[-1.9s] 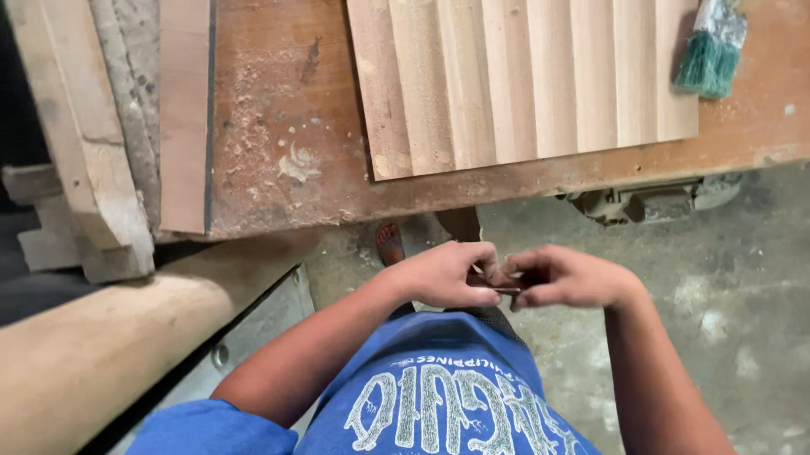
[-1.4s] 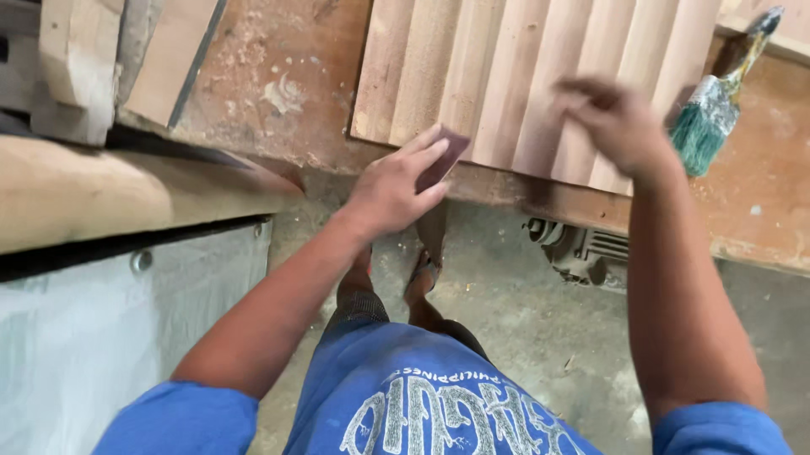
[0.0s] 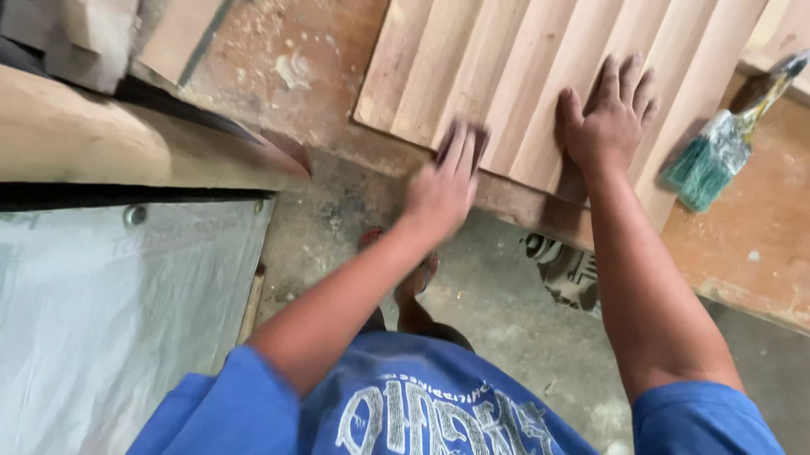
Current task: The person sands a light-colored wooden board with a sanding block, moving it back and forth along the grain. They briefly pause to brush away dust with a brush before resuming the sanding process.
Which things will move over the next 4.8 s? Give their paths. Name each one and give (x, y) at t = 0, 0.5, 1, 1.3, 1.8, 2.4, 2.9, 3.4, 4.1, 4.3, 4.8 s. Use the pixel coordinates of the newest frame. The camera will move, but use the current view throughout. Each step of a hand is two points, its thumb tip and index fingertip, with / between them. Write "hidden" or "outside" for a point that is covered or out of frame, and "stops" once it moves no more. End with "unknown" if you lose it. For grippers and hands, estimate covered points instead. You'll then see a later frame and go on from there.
dark maroon sanding block: (462, 147) (451, 154) (474, 113) (469, 125) (461, 139) (472, 114) (468, 130) (522, 21) (466, 140) (513, 24) outside
left hand: (478, 179)/(466, 129) (491, 225)/(459, 151) (524, 190)/(480, 98) (523, 200)/(477, 108) (511, 224)/(469, 131) (521, 198)/(479, 104) (526, 205)/(474, 115) (575, 79)/(509, 51) (516, 223)/(474, 129) (569, 107)/(520, 11) (589, 50)/outside

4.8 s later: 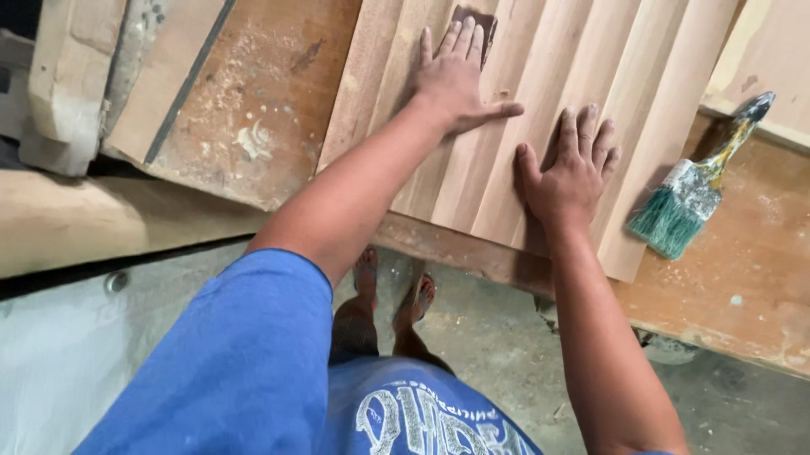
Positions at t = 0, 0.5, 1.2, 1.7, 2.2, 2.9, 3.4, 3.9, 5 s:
dark maroon sanding block: (471, 37) outside (407, 287) (425, 229) (403, 189) (406, 176) (398, 193) (404, 182) (401, 188)
left hand: (529, 112)/(477, 23) (548, 58)/outside (391, 282)/(408, 295) (420, 79)/(432, 2) (411, 21)/outside (410, 36)/outside (411, 32)/outside (416, 35)/outside (414, 33)/outside
right hand: (522, 147)/(569, 108) (522, 137)/(572, 97) (395, 329)/(410, 300) (406, 251)/(430, 214) (372, 211)/(397, 183) (376, 189)/(401, 158) (366, 215)/(395, 184) (373, 202)/(399, 172) (373, 209)/(400, 175)

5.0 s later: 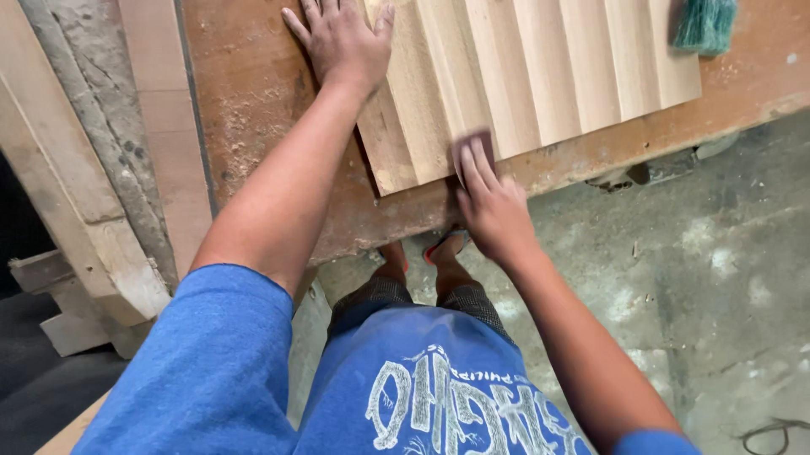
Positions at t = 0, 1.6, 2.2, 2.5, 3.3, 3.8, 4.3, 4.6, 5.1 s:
dark maroon sanding block: (472, 158) (476, 156) (484, 182) (479, 157) (441, 22) (436, 5) (470, 160) stops
right hand: (458, 192)/(462, 147) (471, 203)/(464, 153) (480, 226)/(473, 176) (473, 199)/(467, 152) (395, 84)/(431, 15) (389, 95)/outside (424, 220)/(457, 135) (430, 235)/(460, 144) (425, 219)/(458, 130)

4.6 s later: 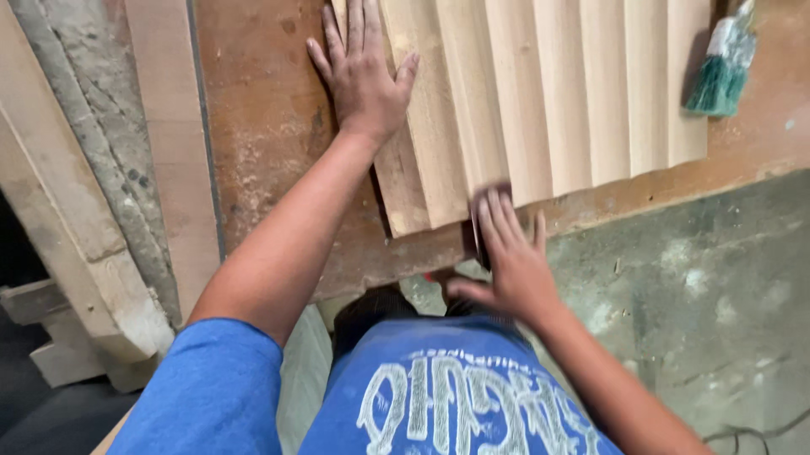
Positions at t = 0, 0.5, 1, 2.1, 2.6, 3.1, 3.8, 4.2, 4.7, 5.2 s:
dark maroon sanding block: (491, 217) (492, 218) (493, 215) outside outside (485, 187) (488, 165) (490, 120) (484, 118) (477, 9)
left hand: (419, 57)/outside (419, 50)/outside (419, 50)/outside (418, 45)/outside (420, 49)/outside (407, 47)/outside (491, 195)/(477, 171) (503, 164)/(492, 105) (566, 153)/(485, 92) (583, 56)/outside
right hand: (445, 285)/(482, 197) (444, 274)/(481, 185) (445, 259)/(478, 175) (395, 23)/outside outside (471, 230)/(474, 169) (550, 34)/outside (528, 162)/(551, 61) outside outside

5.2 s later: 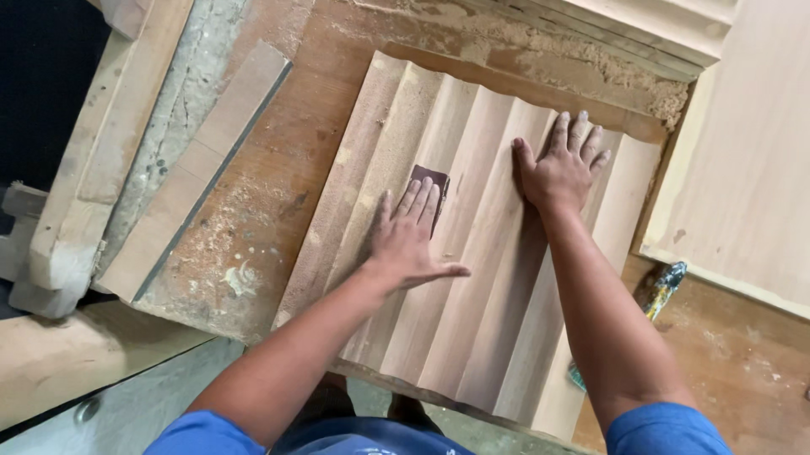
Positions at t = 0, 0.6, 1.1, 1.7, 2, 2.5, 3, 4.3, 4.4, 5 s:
dark maroon sanding block: (425, 193) (458, 107) (460, 102) (418, 219) (455, 108) (444, 140) (441, 157) (400, 280) (404, 270) (404, 253)
left hand: (483, 263)/(443, 179) (515, 170)/(468, 96) (508, 185)/(468, 104) (471, 296)/(432, 206) (505, 191)/(461, 107) (501, 216)/(451, 133) (493, 230)/(452, 151) (451, 362)/(409, 287) (458, 347)/(411, 273) (466, 339)/(413, 253)

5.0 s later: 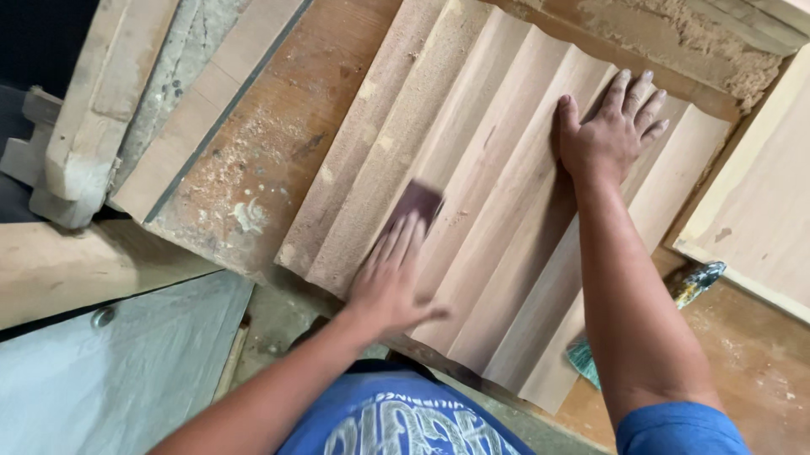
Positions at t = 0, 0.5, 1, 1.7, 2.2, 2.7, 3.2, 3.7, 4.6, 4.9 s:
dark maroon sanding block: (414, 211) (495, 54) (479, 85) (486, 79) (518, 18) (516, 27) (493, 77) (509, 24) (421, 205) (471, 101)
left hand: (464, 308)/(424, 213) (540, 149)/(497, 67) (522, 175)/(486, 91) (522, 179)/(490, 87) (557, 127)/(523, 32) (552, 143)/(519, 43) (531, 184)/(497, 86) (552, 142)/(513, 45) (460, 293)/(434, 197) (492, 218)/(477, 125)

